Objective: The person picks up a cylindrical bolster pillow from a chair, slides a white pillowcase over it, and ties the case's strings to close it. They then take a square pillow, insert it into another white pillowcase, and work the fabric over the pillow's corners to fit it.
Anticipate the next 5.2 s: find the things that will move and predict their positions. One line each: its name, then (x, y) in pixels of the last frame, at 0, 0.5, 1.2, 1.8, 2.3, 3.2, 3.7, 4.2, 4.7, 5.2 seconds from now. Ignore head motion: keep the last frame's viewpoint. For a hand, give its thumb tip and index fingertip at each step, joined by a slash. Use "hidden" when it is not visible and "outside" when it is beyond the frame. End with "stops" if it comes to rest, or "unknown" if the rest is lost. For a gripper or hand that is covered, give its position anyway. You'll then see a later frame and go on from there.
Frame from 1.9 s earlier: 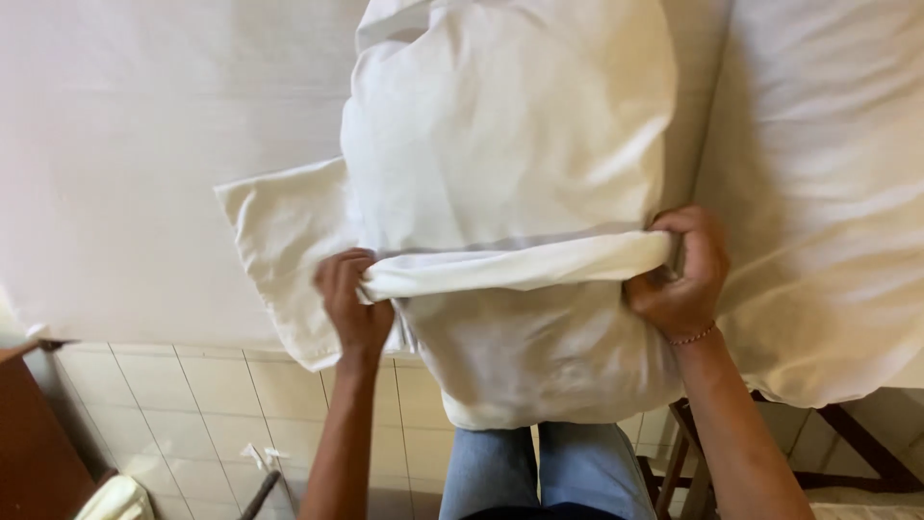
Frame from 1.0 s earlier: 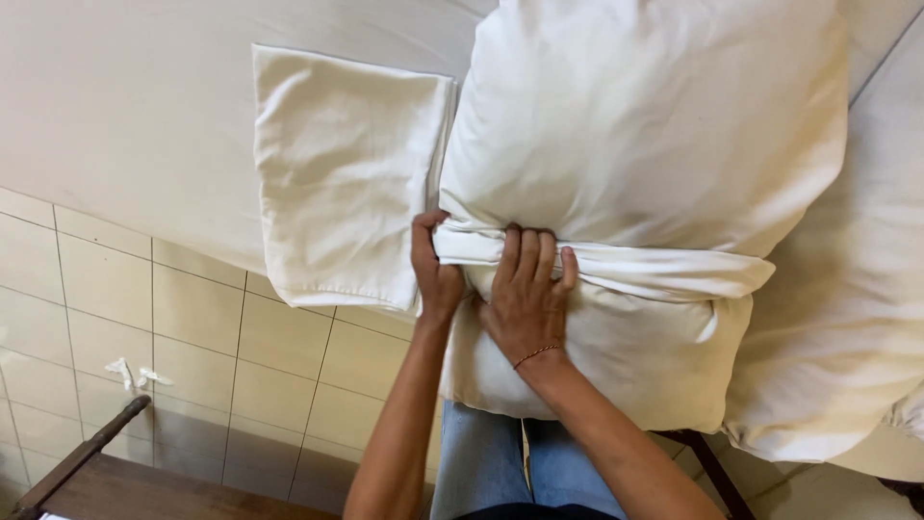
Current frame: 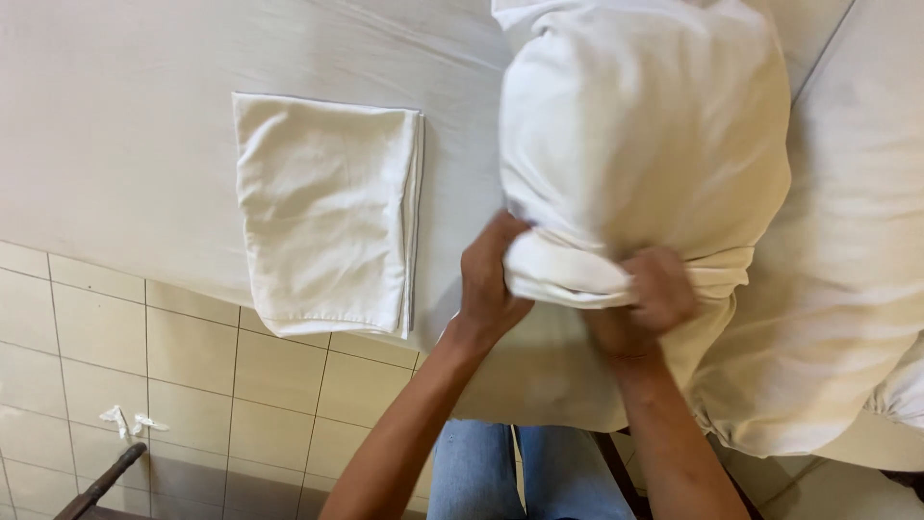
cream pillow: (563, 354) (551, 328) (582, 340) (587, 307) (528, 295) (720, 316) (720, 337) (619, 255) (577, 289) (648, 272)
white pillowcase: (642, 144) (620, 130) (601, 151) (607, 129) (603, 121) (675, 127) (647, 133) (587, 92) (583, 119) (578, 113)
left hand: (543, 254)/(527, 236) (489, 267)/(484, 253) (581, 303)/(607, 276) (559, 300)/(569, 268) (656, 278)/(672, 249) (735, 298)/(731, 280) (663, 385)/(684, 274) (456, 254)/(446, 242) (459, 226)/(436, 190) (499, 276)/(498, 263)
right hand: (547, 257)/(593, 277) (559, 270)/(572, 226) (600, 294)/(628, 273) (630, 240)/(654, 226) (716, 245)/(726, 227) (726, 186)/(737, 214) (753, 209)/(783, 174) (485, 331)/(516, 257) (597, 227)/(605, 164) (543, 180)/(570, 180)

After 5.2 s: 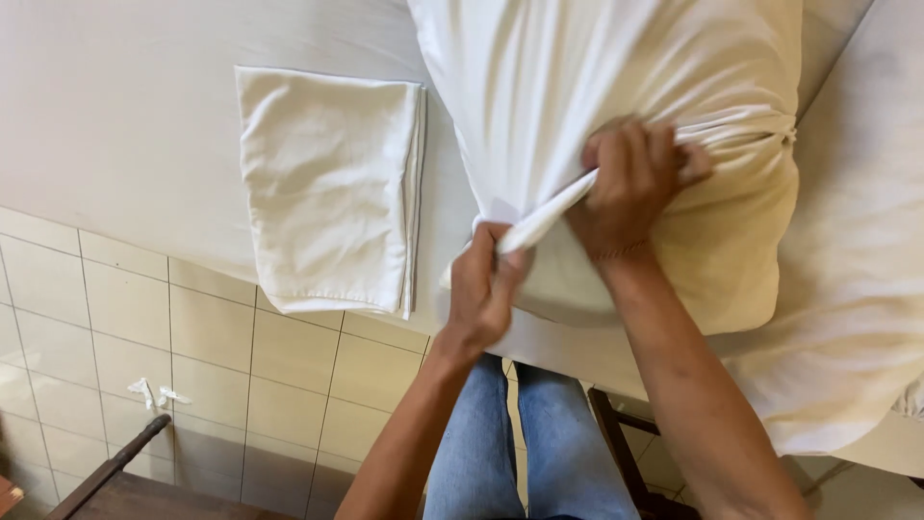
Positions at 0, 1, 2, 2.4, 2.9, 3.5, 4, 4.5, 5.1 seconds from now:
cream pillow: (664, 246) (687, 295) (645, 264) (736, 248) (635, 297) (585, 319) (570, 486) outside outside
white pillowcase: (592, 79) (633, 85) (634, 64) (670, 110) (623, 143) (610, 168) (586, 342) (636, 403) outside
left hand: (509, 251)/(508, 238) (711, 183)/(751, 137) (627, 184)/(647, 169) (644, 312)/(669, 277) (466, 272)/(467, 241) (432, 292)/(444, 270) (326, 477)/(355, 438) outside outside
right hand: (556, 152)/(583, 151) (706, 121)/(748, 95) (659, 271)/(714, 196) (809, 95)/(820, 147) (740, 288)/(756, 235) (692, 292)/(731, 251) (758, 502)/(742, 408) (837, 422)/(853, 416) outside

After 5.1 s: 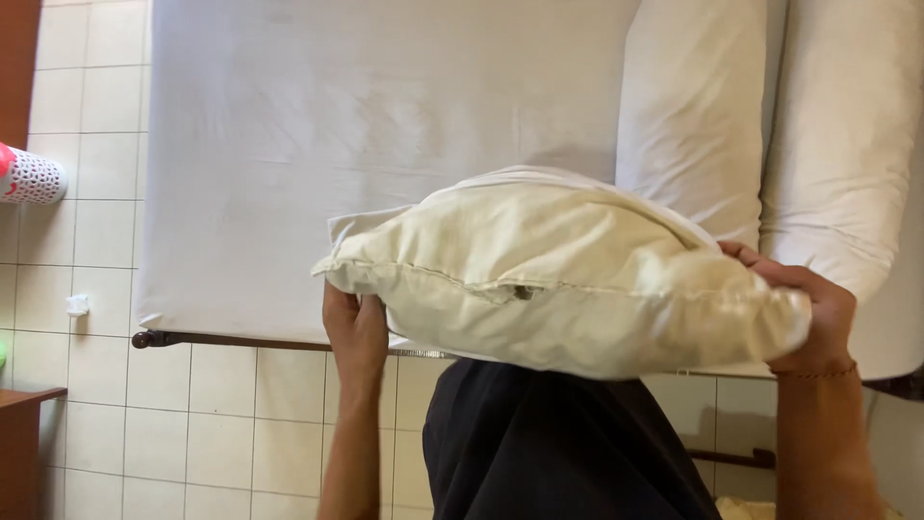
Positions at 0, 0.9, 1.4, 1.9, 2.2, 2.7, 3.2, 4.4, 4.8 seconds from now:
cream pillow: (556, 282) (586, 289) (612, 241) (586, 306) (574, 324) (589, 321) (611, 328) (606, 308) (607, 313)
white pillowcase: (534, 175) (584, 200) (531, 313) (576, 216) (570, 232) (572, 226) (574, 244) (621, 238) (655, 265)
left hand: (374, 277)/(370, 257) (492, 316)/(472, 289) (440, 281)/(446, 266) (469, 339)/(470, 335) (447, 394)/(466, 367) (458, 412)/(485, 402) (483, 388)/(495, 370) (655, 396)/(734, 395) (618, 402)/(641, 402)
right hand: (763, 258)/(725, 254) (702, 310)/(701, 303) (751, 312)/(751, 308) (699, 401)/(728, 345) (686, 431)/(725, 412) (716, 455)/(724, 451) (533, 379)/(516, 372) (621, 468)/(609, 452) (725, 478)/(711, 457)

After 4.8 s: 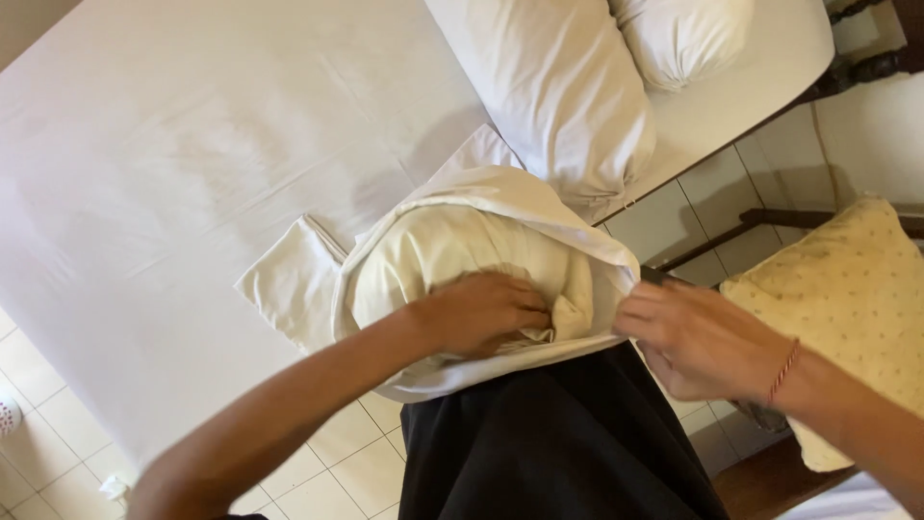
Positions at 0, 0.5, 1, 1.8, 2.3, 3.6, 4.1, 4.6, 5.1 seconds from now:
cream pillow: (469, 263) (447, 277) (416, 279) (468, 295) (456, 323) (441, 291) (458, 281) (462, 271) (442, 266)
white pillowcase: (484, 191) (459, 197) (402, 190) (420, 249) (380, 265) (386, 242) (404, 236) (419, 224) (429, 218)
left hand: (521, 340)/(542, 325) (547, 326)/(571, 299) (418, 410)/(427, 382) (395, 354)/(386, 346) (416, 385)/(418, 361) (358, 448)/(372, 430) (390, 336)/(388, 326) (389, 326)/(391, 318) (401, 306)/(397, 296)
right hand: (642, 346)/(623, 335) (574, 324)/(573, 296) (566, 332)/(541, 322) (459, 362)/(441, 343) (407, 272)/(413, 266) (398, 369)/(373, 357) (458, 378)/(453, 379) (460, 362)/(450, 358) (499, 319)/(474, 313)

